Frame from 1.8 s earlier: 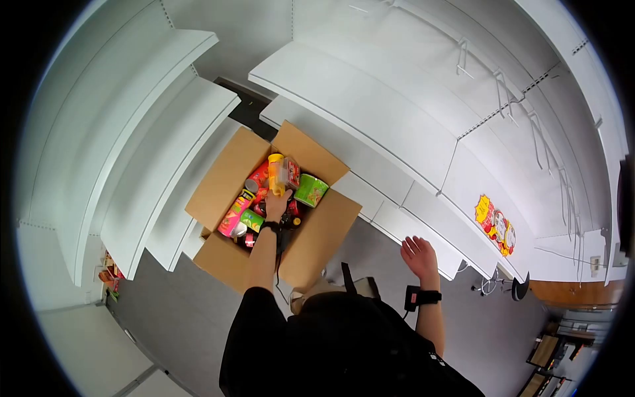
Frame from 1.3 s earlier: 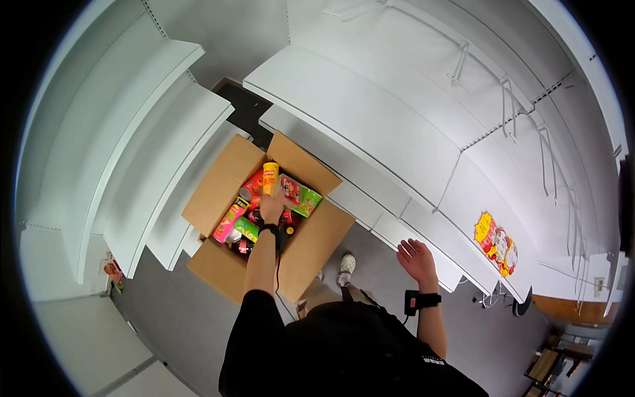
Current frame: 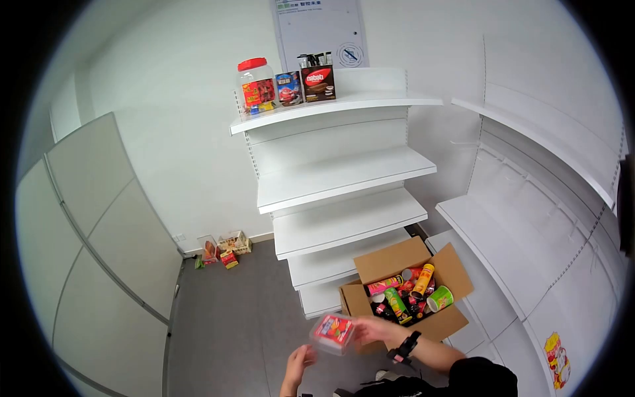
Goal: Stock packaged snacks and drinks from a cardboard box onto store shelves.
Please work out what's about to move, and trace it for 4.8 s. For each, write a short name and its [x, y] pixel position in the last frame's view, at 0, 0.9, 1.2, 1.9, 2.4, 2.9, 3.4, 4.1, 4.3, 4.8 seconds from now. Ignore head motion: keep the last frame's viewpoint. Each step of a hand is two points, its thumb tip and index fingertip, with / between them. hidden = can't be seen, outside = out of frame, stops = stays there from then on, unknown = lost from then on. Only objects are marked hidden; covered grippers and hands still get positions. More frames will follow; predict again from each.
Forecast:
clear plastic snack tub: [333, 331] [322, 90] [322, 97] stops
left hand: [304, 349]/[312, 349] [243, 307]/[243, 301] [264, 287]/[265, 280] [253, 312]/[257, 307] [276, 339]/[281, 335] [360, 337]/[364, 336] [409, 332]/[407, 336] [412, 314]/[403, 318] stops
right hand: [353, 321]/[346, 327] [332, 78]/[332, 83] [329, 84]/[331, 90] [334, 114]/[334, 118] [372, 254]/[369, 260] [462, 323]/[457, 325] [496, 332]/[492, 333] [503, 326]/[499, 327] [497, 315]/[494, 317] [495, 318]/[491, 321]

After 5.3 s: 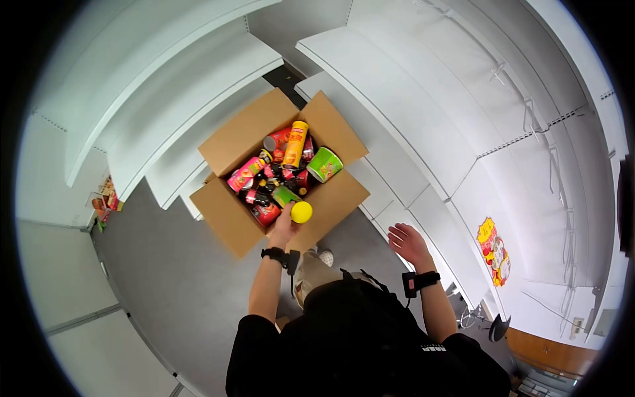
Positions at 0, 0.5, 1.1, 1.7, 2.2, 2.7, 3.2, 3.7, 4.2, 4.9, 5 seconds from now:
green chip can: [291, 202] [282, 244] [216, 209] [199, 114] [172, 9] hidden hidden hidden hidden hidden hidden
left hand: [290, 200]/[298, 205] [265, 239]/[281, 251] [195, 241]/[200, 221] [199, 173]/[182, 142] [163, 134]/[143, 111] [97, 135]/[89, 121] [92, 147]/[88, 139] [102, 150]/[98, 141] [178, 162]/[176, 152] [238, 188]/[232, 177] [243, 186]/[234, 174]
right hand: [404, 227]/[397, 227] [306, 266]/[296, 229] [209, 221]/[210, 197] [182, 128]/[196, 99] [145, 27]/outside unknown

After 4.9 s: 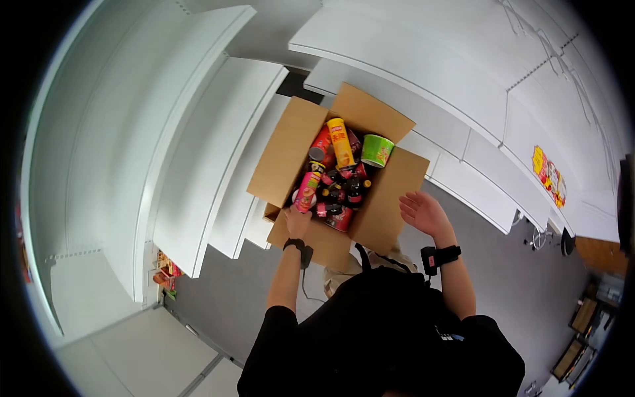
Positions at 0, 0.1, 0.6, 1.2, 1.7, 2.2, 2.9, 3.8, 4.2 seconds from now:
pink chip can: [308, 188] [309, 185] [313, 184] [316, 199] [275, 226] hidden hidden hidden hidden
left hand: [308, 212]/[296, 204] [311, 207]/[296, 199] [317, 206]/[306, 200] [329, 237]/[299, 219] [284, 302]/[242, 288] [211, 330]/[181, 320] [227, 354]/[211, 355] [231, 351]/[220, 347] [236, 353]/[228, 347]
right hand: [419, 193]/[408, 195] [427, 200]/[416, 202] [438, 214]/[428, 215] [330, 236]/[325, 210] [276, 281]/[268, 248] unknown

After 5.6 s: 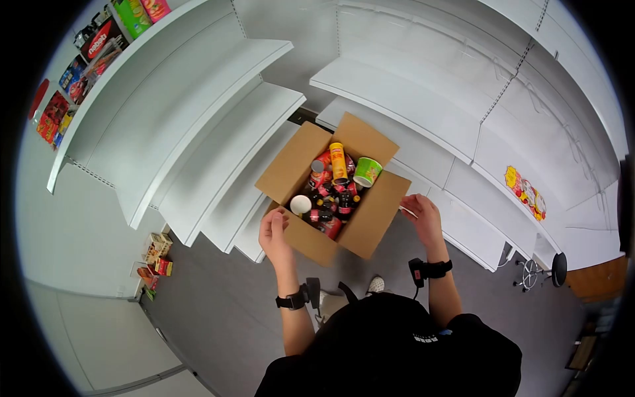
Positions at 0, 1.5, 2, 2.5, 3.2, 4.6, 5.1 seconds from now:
yellow chip can: [338, 163] [338, 156] [371, 177] [378, 177] outside outside outside
left hand: [276, 215]/[280, 210] [345, 172]/[337, 175] [366, 210]/[356, 200] [359, 220]/[339, 200] [144, 214]/[121, 201] [154, 188]/[138, 186] [167, 203]/[149, 201]
right hand: [421, 196]/[411, 197] [452, 187]/[445, 187] [421, 189]/[416, 193] [371, 191]/[373, 174] outside outside outside

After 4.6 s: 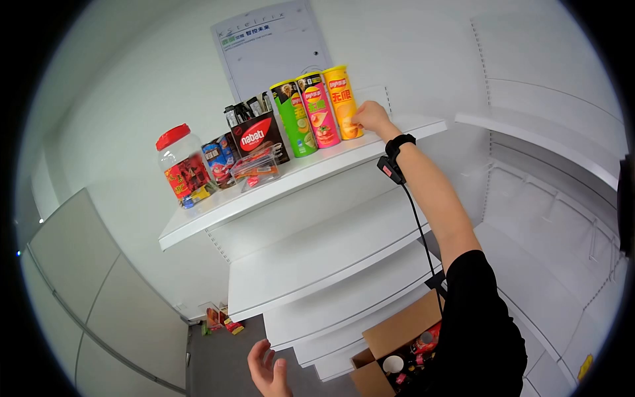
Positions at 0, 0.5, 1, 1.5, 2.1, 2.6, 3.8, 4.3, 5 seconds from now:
red chip can: [432, 333] [432, 333] [432, 333] [432, 333] [432, 333] [436, 329] outside [474, 364] [443, 145]
left hand: [280, 359]/[264, 343] [285, 368]/[267, 353] [307, 376]/[305, 367] [380, 386]/[381, 383] [422, 356]/[416, 361] [434, 333]/[426, 338] outside outside/[404, 382] [349, 347]/[346, 334]
right hand: [355, 121]/[359, 117] [369, 138]/[372, 134] [430, 314]/[433, 311] outside [496, 383]/[493, 384] outside outside [472, 373]/[473, 359] [439, 150]/[441, 142]

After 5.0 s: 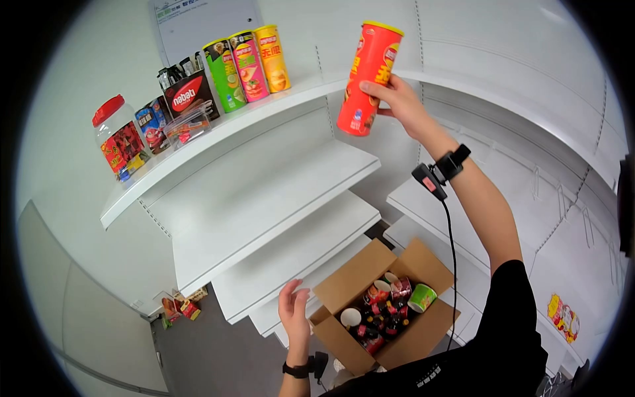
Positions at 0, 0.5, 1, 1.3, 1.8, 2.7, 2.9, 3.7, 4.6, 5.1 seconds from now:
red chip can: [369, 79] [299, 52] [295, 53] [289, 55] [298, 73] stops
cola bottle with yellow cap: [365, 332] [365, 332] [365, 332] [365, 332] [365, 332] [365, 332] [365, 332] [370, 330] [413, 336] [393, 295]
left hand: [302, 294]/[296, 281] [272, 282]/[270, 275] [268, 282]/[268, 275] [270, 287]/[270, 281] [299, 295]/[299, 289] [368, 347]/[368, 350] [372, 341]/[373, 345] [372, 325]/[371, 331] [412, 351]/[404, 327] [387, 323]/[378, 301]
right hand: [366, 83]/[368, 80] [290, 59]/[301, 58] [289, 58]/[302, 61] [292, 60]/[301, 65] [353, 119]/[353, 124] [470, 338]/[466, 338] [472, 346]/[467, 346] [490, 355]/[484, 356] [421, 341]/[414, 332] [407, 297]/[402, 284]

